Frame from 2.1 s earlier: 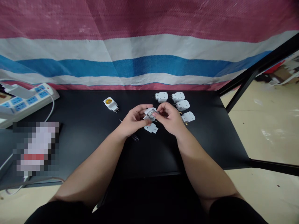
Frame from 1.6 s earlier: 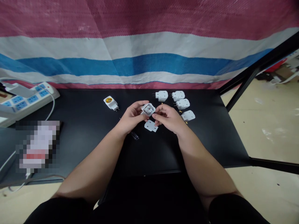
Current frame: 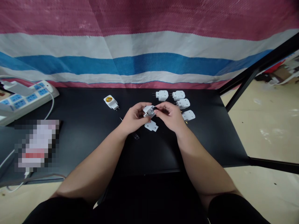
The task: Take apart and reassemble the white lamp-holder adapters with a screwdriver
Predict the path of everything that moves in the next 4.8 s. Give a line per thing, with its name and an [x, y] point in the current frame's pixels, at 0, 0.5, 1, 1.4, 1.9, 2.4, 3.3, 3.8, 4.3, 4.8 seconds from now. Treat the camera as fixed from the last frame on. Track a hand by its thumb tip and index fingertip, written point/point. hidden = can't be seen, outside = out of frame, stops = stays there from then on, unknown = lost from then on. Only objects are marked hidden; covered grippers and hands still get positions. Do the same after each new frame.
white adapter body with prongs: [149, 111] [151, 113] [150, 112] [150, 111] [150, 110] [150, 113] [146, 110] stops
left hand: [153, 119]/[152, 106] [151, 119]/[153, 106] [152, 118]/[152, 105] [153, 117]/[152, 105] [153, 118]/[151, 103] [152, 118]/[152, 105] [151, 118]/[148, 107] [147, 115]/[144, 105] stops
right hand: [153, 111]/[155, 109] [156, 110]/[160, 112] [154, 110]/[157, 110] [154, 108]/[156, 109] [154, 107]/[156, 107] [154, 109]/[156, 108] [151, 111]/[156, 111] [156, 128]/[148, 133] [157, 127]/[144, 124] [155, 131]/[150, 126]

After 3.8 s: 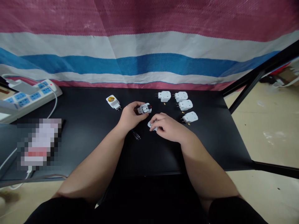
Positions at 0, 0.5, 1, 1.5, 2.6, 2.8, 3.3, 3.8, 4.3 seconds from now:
white adapter body with prongs: [144, 109] [144, 109] [146, 110] [149, 115] [150, 115] [150, 115] [150, 115] [151, 116] [153, 116]
white adapter cover plate: [152, 125] [154, 126] [153, 128] [150, 114] [150, 114] [150, 114] [150, 114] [151, 115] [153, 114]
left hand: [149, 115]/[146, 106] [148, 115]/[145, 106] [148, 117]/[146, 107] [150, 121]/[150, 111] [151, 121]/[151, 111] [151, 121]/[152, 111] [152, 121]/[151, 111] [152, 112]/[147, 114] [150, 108]/[144, 112]
right hand: [158, 129]/[150, 134] [159, 128]/[146, 125] [157, 132]/[152, 127] [154, 118]/[149, 112] [154, 118]/[151, 115] [154, 118]/[152, 115] [153, 117]/[153, 117] [152, 117]/[154, 118] [153, 120]/[153, 115]

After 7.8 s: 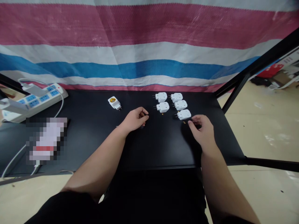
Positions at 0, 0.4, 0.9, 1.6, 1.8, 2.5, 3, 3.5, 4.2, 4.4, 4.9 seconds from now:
white adapter with brass socket: [114, 103] [114, 103] [114, 103] [126, 106] [128, 107] [154, 123] [155, 123] [154, 123] [156, 124] [156, 124] [156, 127]
small dark-handled screwdriver: [136, 127] [136, 127] [136, 127] [129, 127] [134, 129] [169, 107] [162, 107] [159, 112] [161, 112] [160, 113] [157, 114]
left hand: [148, 117]/[147, 115] [148, 118]/[147, 115] [131, 103]/[131, 100] [134, 108]/[135, 103] [133, 105]/[134, 103] [154, 131]/[158, 119] [156, 130]/[160, 121] [157, 130]/[160, 123] [156, 132]/[160, 123] [156, 132]/[160, 123] [155, 137]/[160, 128]
right hand: [189, 121]/[190, 118] [186, 126]/[184, 123] [167, 133]/[165, 132] [134, 131]/[131, 128] [139, 131]/[135, 130] [172, 99]/[176, 92] [161, 107]/[164, 98] [154, 113]/[158, 108] [158, 112]/[161, 111] [159, 111]/[162, 110] [159, 110]/[158, 107]

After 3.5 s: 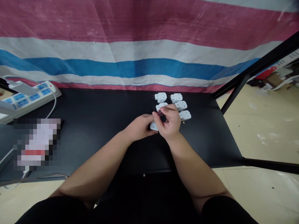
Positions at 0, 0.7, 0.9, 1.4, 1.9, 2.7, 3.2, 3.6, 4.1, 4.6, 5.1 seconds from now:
white adapter with brass socket: [154, 126] [156, 127] [157, 127] [156, 130] [156, 132] [157, 131] stops
left hand: [156, 132]/[160, 124] [156, 134]/[159, 124] [156, 134]/[159, 125] [155, 139]/[160, 130] [155, 140]/[157, 134] [156, 139]/[158, 133] stops
right hand: [154, 114]/[159, 110] [158, 114]/[161, 113] [160, 113]/[163, 113] [160, 112]/[159, 109] [160, 114]/[161, 113] [162, 113]/[154, 118] [166, 108]/[163, 116] [171, 105]/[155, 108] [169, 106]/[162, 119] [166, 109]/[159, 116] [168, 108]/[161, 115]

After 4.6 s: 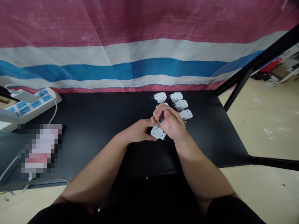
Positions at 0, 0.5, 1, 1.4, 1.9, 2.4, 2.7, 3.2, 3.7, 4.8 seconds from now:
white adapter with brass socket: [158, 133] [158, 133] [157, 130] [156, 126] [154, 125] [153, 127] [155, 128] [157, 134] [156, 133] [155, 131]
small dark-handled screwdriver: [161, 119] [161, 120] [171, 116] [169, 113] [159, 119] [160, 122] [160, 122] hidden hidden [164, 122]
left hand: [157, 141]/[161, 134] [158, 141]/[160, 134] [156, 136]/[162, 129] [155, 131]/[160, 124] [155, 130]/[156, 124] [158, 132]/[157, 128] [158, 136]/[159, 128] [159, 138]/[157, 132] [158, 139]/[156, 132] [157, 138]/[158, 129]
right hand: [165, 110]/[159, 118] [167, 109]/[161, 117] [181, 104]/[172, 113] [187, 101]/[177, 107] [166, 113]/[164, 114] [150, 123]/[156, 119] [152, 122]/[151, 117] [161, 124]/[155, 130] [162, 116]/[154, 127] [168, 109]/[158, 118]

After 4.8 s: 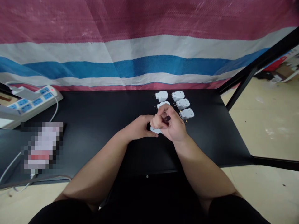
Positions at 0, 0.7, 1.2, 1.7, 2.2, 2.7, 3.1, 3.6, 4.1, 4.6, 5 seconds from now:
white adapter with brass socket: [156, 129] [156, 127] [153, 124] stops
small dark-handled screwdriver: [165, 120] [170, 117] [171, 113] [171, 114] [165, 118] [168, 118] [167, 116] [168, 121] [164, 123] [167, 118] [163, 117]
left hand: [158, 137]/[159, 128] [157, 135]/[159, 124] [154, 132]/[157, 121] [155, 132]/[157, 121] [155, 132]/[157, 121] [155, 132]/[156, 122] [156, 132]/[158, 122] stops
right hand: [170, 107]/[160, 116] [187, 96]/[169, 115] [181, 99]/[172, 111] [178, 102]/[170, 114] [162, 112]/[156, 114] [160, 113]/[161, 119] [160, 114]/[158, 117] [154, 123]/[167, 119] [162, 122]/[161, 124] [159, 119]/[165, 116] [158, 119]/[159, 118]

